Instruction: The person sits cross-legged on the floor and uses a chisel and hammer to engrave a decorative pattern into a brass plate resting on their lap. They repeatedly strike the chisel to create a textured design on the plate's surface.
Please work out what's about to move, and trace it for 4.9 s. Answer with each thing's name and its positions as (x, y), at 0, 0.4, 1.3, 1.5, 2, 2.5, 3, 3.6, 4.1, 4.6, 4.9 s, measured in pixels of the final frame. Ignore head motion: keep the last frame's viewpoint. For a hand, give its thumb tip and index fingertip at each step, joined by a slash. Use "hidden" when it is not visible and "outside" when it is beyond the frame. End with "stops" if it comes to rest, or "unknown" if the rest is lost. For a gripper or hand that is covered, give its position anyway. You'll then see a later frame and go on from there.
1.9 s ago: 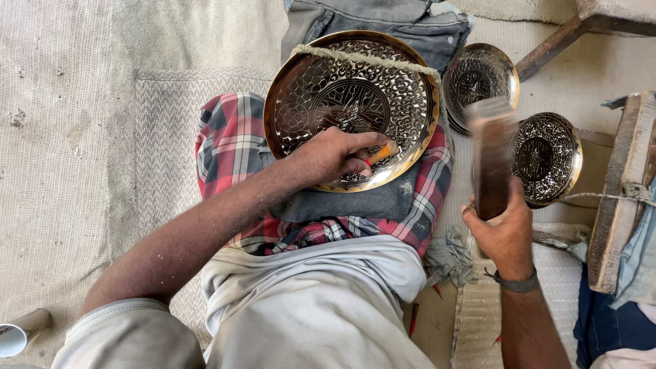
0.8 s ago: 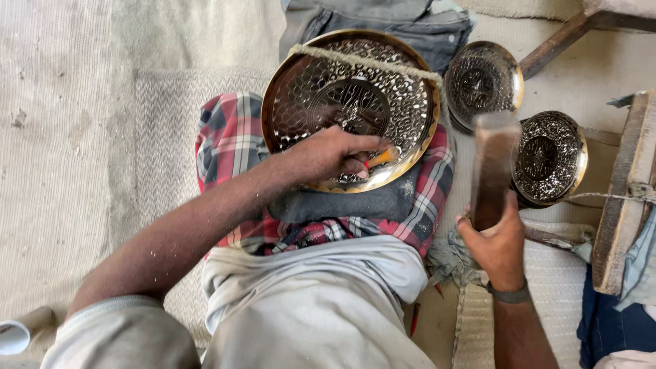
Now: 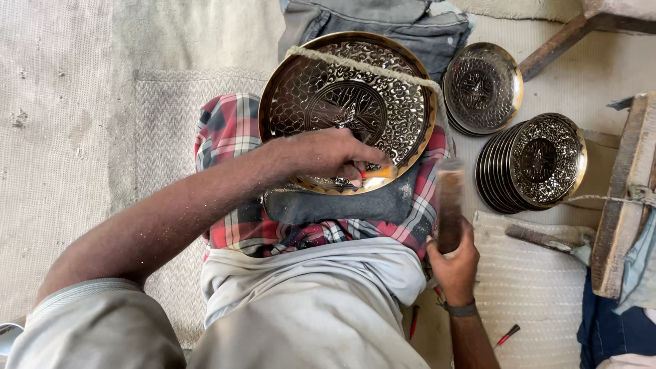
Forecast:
wooden bar mallet: (449, 210) (425, 214) (458, 218) (466, 218) (436, 219) (460, 180) (464, 140) (463, 148) (468, 149) (451, 164) (452, 165)
orange-handled chisel: (373, 174) (369, 182) (370, 182) (370, 184) (369, 184) (346, 147) (354, 149) (354, 149) (352, 152) (355, 152) (330, 138)
left hand: (359, 184)/(389, 165) (356, 190)/(390, 176) (355, 190)/(388, 175) (355, 191)/(388, 176) (356, 191)/(389, 178) (354, 162)/(346, 126) (355, 168)/(358, 131) (354, 167)/(359, 131) (353, 168)/(360, 131) (353, 169)/(362, 134) (339, 154)/(337, 116)
right hand: (433, 240)/(458, 216) (431, 243)/(447, 219) (434, 240)/(458, 218) (434, 237)/(457, 217) (428, 241)/(449, 220) (426, 222)/(459, 190) (465, 181)/(477, 134) (459, 192)/(476, 149) (458, 192)/(479, 148) (468, 202)/(474, 161) (443, 207)/(461, 167)

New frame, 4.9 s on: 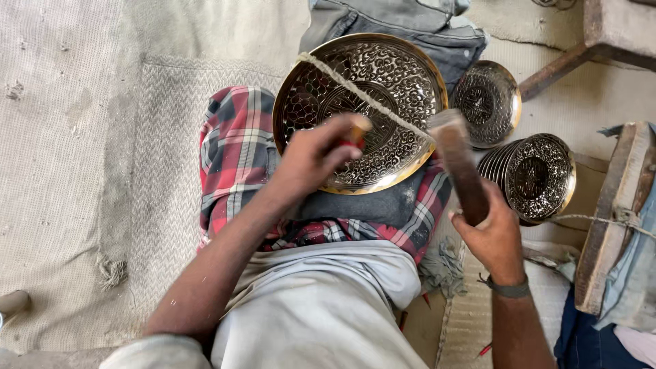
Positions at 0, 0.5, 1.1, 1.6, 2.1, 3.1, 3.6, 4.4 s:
wooden bar mallet: (462, 174) (525, 64) (464, 146) (467, 124) (476, 149) (478, 143) (492, 71) (520, 161)
orange-handled chisel: (354, 137) (299, 79) (358, 143) (361, 141) (363, 143) (322, 119) (344, 110) (378, 151)
large engraved brass plate: (361, 113) (361, 113) (361, 113) (361, 113) (361, 113) (373, 119) stops
beige rope loop: (366, 97) (393, 79) (373, 72) (373, 72) (373, 72) (384, 140) (382, 73) (382, 73)
left hand: (361, 154)/(363, 116) (318, 105)/(297, 60) (361, 156)/(357, 123) (363, 158)/(361, 122) (363, 157)/(363, 122) (320, 139)/(323, 107) (353, 130)/(347, 87) (375, 169)/(386, 137)
right hand: (450, 214)/(471, 177) (485, 73)/(534, 36) (480, 166)/(486, 126) (482, 167)/(488, 114) (495, 165)/(486, 126) (438, 182)/(461, 153) (453, 115)/(488, 79) (474, 207)/(502, 165)

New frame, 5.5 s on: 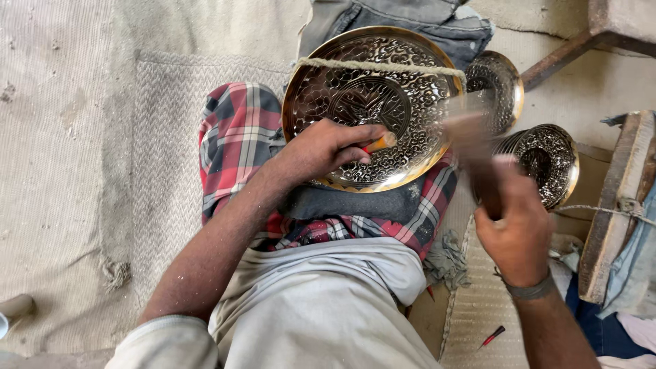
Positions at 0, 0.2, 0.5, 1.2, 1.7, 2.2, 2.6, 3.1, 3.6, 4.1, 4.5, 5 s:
wooden bar mallet: (480, 166) (457, 173) (446, 163) (420, 106) (431, 124) (436, 143) (444, 141) (489, 148) (455, 168) (479, 153) (556, 139) (432, 155)
orange-handled chisel: (375, 146) (375, 143) (371, 144) (332, 140) (331, 137) (336, 144) (337, 142) (368, 142) (371, 144) (370, 143) (368, 138) (341, 142)
left hand: (371, 162)/(389, 129) (371, 161)/(388, 129) (367, 151)/(376, 120) (341, 152)/(328, 127) (341, 149)/(330, 121) (344, 150)/(335, 126) (347, 152)/(333, 127) (366, 161)/(375, 126) (369, 161)/(381, 125) (366, 161)/(381, 126) (365, 158)/(374, 124) (354, 155)/(339, 131)
right hand: (476, 204)/(513, 166) (477, 205)/(501, 163) (471, 200)/(484, 159) (442, 154)/(442, 96) (473, 161)/(447, 116) (482, 155)/(445, 115) (474, 163)/(467, 98) (459, 192)/(510, 141) (471, 199)/(497, 151) (465, 205)/(491, 160) (474, 193)/(504, 160) (458, 192)/(454, 142)

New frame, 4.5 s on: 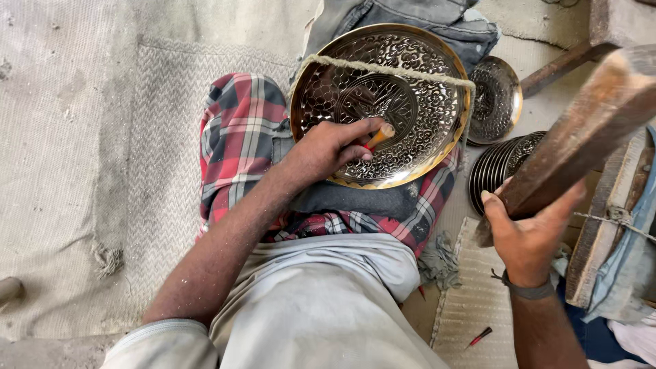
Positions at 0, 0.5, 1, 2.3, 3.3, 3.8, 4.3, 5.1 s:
wooden bar mallet: (564, 149) (439, 159) (450, 114) (498, 125) (492, 154) (517, 75) (480, 173) (553, 163)
orange-handled chisel: (375, 139) (349, 143) (349, 142) (349, 141) (335, 104) (341, 41) (387, 142) (387, 143)
beige rope loop: (391, 71) (391, 71) (391, 71) (391, 71) (411, 121) (411, 73) (410, 67) (410, 67)
left hand: (372, 159)/(382, 126) (360, 156)/(347, 132) (359, 155)/(347, 130) (359, 154)/(349, 128) (342, 122)/(347, 87) (316, 57)/(335, 40) (384, 163)/(398, 125) (382, 160)/(393, 125)
right hand: (479, 199)/(511, 167) (462, 197)/(462, 147) (484, 165)/(466, 112) (478, 183)/(495, 120) (447, 180)/(478, 156) (483, 93)/(519, 70) (439, 205)/(466, 176) (483, 197)/(512, 176)

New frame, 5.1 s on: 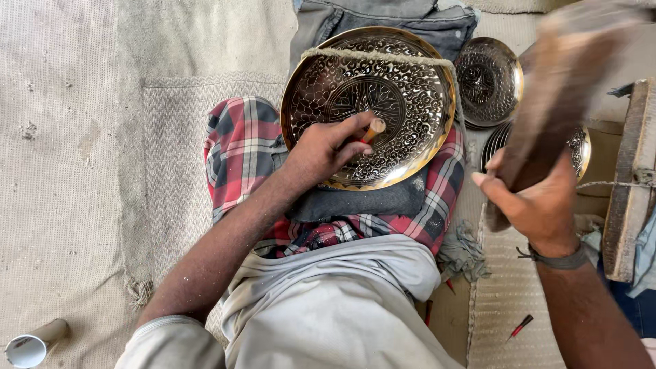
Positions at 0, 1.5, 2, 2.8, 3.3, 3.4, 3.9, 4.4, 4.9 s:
wooden bar mallet: (545, 123) (460, 174) (527, 162) (490, 172) (464, 175) (453, 184) (473, 179) (523, 177) (465, 187)
orange-handled chisel: (370, 134) (389, 143) (388, 138) (391, 138) (389, 139) (389, 137) (387, 148) stops
left hand: (369, 152)/(372, 115) (383, 156)/(403, 123) (382, 156)/(396, 124) (385, 157)/(401, 126) (384, 156)/(401, 127) (382, 155)/(399, 128) (378, 162)/(401, 135) (381, 165)/(396, 138) (382, 160)/(404, 135)
right hand: (477, 172)/(504, 145) (467, 202)/(491, 172) (468, 197)/(503, 169) (463, 205)/(496, 174) (458, 209)/(490, 175) (458, 214)/(481, 179) (461, 212)/(491, 184) (458, 208)/(472, 202) (457, 213)/(487, 183)

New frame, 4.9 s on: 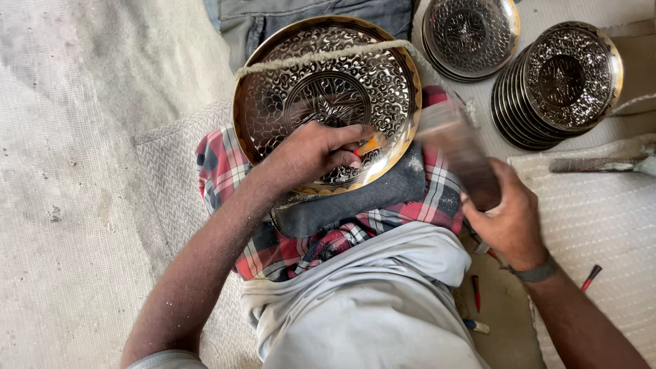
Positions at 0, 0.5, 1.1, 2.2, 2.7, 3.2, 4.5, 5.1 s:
wooden bar mallet: (466, 164) (453, 166) (470, 163) (485, 159) (462, 168) (445, 172) (422, 104) (387, 109)
orange-handled chisel: (364, 148) (363, 146) (362, 152) (364, 155) (364, 156) (366, 158) (311, 147) (308, 146)
left hand: (361, 162)/(378, 129) (358, 161)/(377, 131) (358, 162)/(381, 134) (358, 169)/(378, 139) (356, 167)/(379, 140) (353, 169)/(381, 148) (323, 157)/(301, 134) (317, 156)/(300, 131)
right hand: (464, 195)/(490, 155) (468, 195)/(477, 160) (468, 194)/(494, 157) (461, 195)/(480, 164) (461, 199)/(479, 161) (460, 206)/(470, 170) (463, 123)/(438, 79) (438, 141)/(412, 83)

